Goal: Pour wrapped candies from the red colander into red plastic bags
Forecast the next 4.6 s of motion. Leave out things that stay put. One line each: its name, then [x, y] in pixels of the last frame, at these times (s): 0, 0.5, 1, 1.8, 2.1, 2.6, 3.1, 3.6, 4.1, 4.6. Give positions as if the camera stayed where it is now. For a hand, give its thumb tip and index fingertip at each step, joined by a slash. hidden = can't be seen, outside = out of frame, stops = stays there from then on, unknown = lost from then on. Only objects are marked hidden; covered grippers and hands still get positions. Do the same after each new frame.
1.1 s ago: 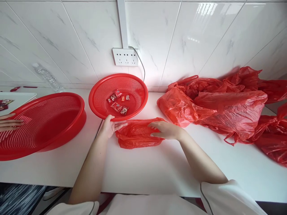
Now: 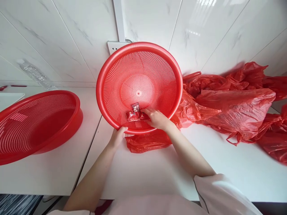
red plastic colander: [139, 89] [132, 89] [126, 89] [142, 92] [141, 90] [140, 89] [129, 87] [133, 87] [140, 87] [132, 85]
red candy with black and white label: [133, 110] [149, 109] [156, 121] [148, 138] stops
small orange-red wrapped candy: [120, 100] [120, 100] [120, 100] hidden hidden [149, 109] [152, 118] hidden hidden hidden
left hand: [129, 127]/[129, 121] [125, 125]/[126, 120] [123, 124]/[123, 119] [127, 127]/[130, 122] [128, 127]/[131, 121] [126, 126]/[128, 119] [122, 123]/[124, 116] [124, 124]/[124, 116] [125, 126]/[127, 118] [123, 124]/[122, 115]
right hand: [146, 120]/[141, 111] [149, 108]/[147, 104] [153, 126]/[150, 124] [147, 118]/[145, 116] [146, 119]/[144, 112] [149, 108]/[147, 107] [154, 115]/[148, 115] [149, 129]/[148, 124] [148, 115]/[144, 111] [151, 111]/[148, 110]

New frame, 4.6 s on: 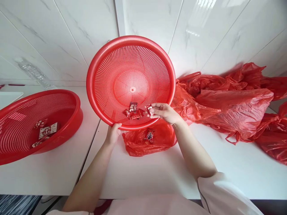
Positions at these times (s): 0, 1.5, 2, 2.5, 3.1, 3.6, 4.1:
red plastic colander: [131, 84] [130, 85] [141, 88] [142, 88] [138, 88] stops
large red and white candy packet: [135, 115] [135, 115] [141, 120] [143, 118] [146, 116] [144, 142] [144, 142]
left hand: [122, 123]/[122, 114] [123, 123]/[124, 115] [128, 125]/[130, 119] [127, 125]/[129, 118] stops
right hand: [151, 110]/[148, 108] [144, 120]/[139, 114] [144, 121]/[140, 117] unknown

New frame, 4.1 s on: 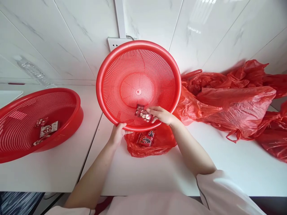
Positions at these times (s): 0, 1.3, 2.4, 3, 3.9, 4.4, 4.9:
red plastic colander: [139, 87] [144, 91] [131, 69] [152, 40] outside [37, 128] [28, 120]
red plastic colander: [39, 123] [39, 123] [39, 123] [78, 102] [132, 96] stops
red and white patterned candy: [145, 116] [148, 141] hidden hidden hidden hidden hidden
dark red wrapped candy: [139, 110] [143, 121] hidden hidden hidden hidden hidden
right hand: [147, 111]/[143, 114] [142, 125]/[139, 122] [160, 104]/[164, 98] [176, 97]/[182, 89] [77, 178]/[86, 150] [77, 137]/[81, 124] [127, 160]/[116, 153]

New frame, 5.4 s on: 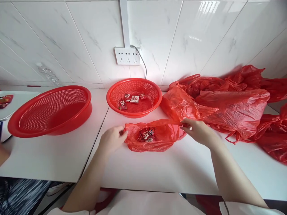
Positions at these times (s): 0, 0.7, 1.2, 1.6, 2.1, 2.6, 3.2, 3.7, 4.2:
red plastic bag: [152, 135] [154, 126] [150, 122] [141, 125] [152, 126] [154, 128] [152, 134] [203, 151] outside
left hand: [128, 132]/[125, 137] [154, 114]/[155, 102] [147, 102]/[151, 107] [148, 113]/[151, 114] [142, 108]/[149, 106] [137, 117]/[135, 119] [135, 140]/[133, 135] [136, 133]/[137, 132] [136, 132]/[137, 132]
right hand: [182, 127]/[183, 128] [154, 107]/[147, 103] [157, 104]/[154, 103] [153, 123]/[149, 118] [150, 108]/[144, 102] [170, 108]/[165, 108] [158, 126]/[154, 116] [203, 135]/[200, 135] outside

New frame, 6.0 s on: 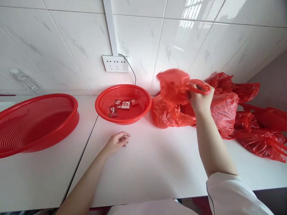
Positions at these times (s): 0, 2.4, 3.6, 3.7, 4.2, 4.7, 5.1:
red plastic bag: [176, 87] [144, 135] [141, 135] [140, 137] [144, 139] [137, 143] [139, 144]
left hand: [129, 139]/[129, 138] [142, 144]/[138, 141] [142, 145]/[138, 139] [140, 145]/[136, 140] [133, 142]/[131, 128] [119, 141]/[124, 136] [135, 148]/[138, 139]

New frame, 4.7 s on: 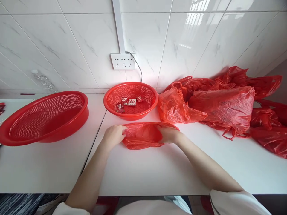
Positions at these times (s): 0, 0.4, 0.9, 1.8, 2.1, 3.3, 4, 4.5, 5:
red plastic colander: [131, 100] [131, 100] [131, 100] [127, 95] [134, 92] [136, 94] [141, 96] stops
red plastic bag: [144, 135] [146, 137] [139, 138] [145, 137] stops
red candy packet with white lettering: hidden hidden hidden [132, 111] [141, 115] [145, 143] stops
small red wrapped candy: hidden hidden hidden hidden hidden hidden [136, 122] [144, 109] [143, 109]
left hand: [126, 134]/[130, 130] [142, 142]/[145, 133] [131, 130]/[131, 128] [121, 123]/[123, 121] [126, 125]/[129, 121] [127, 125]/[130, 122] [131, 127]/[134, 121] stops

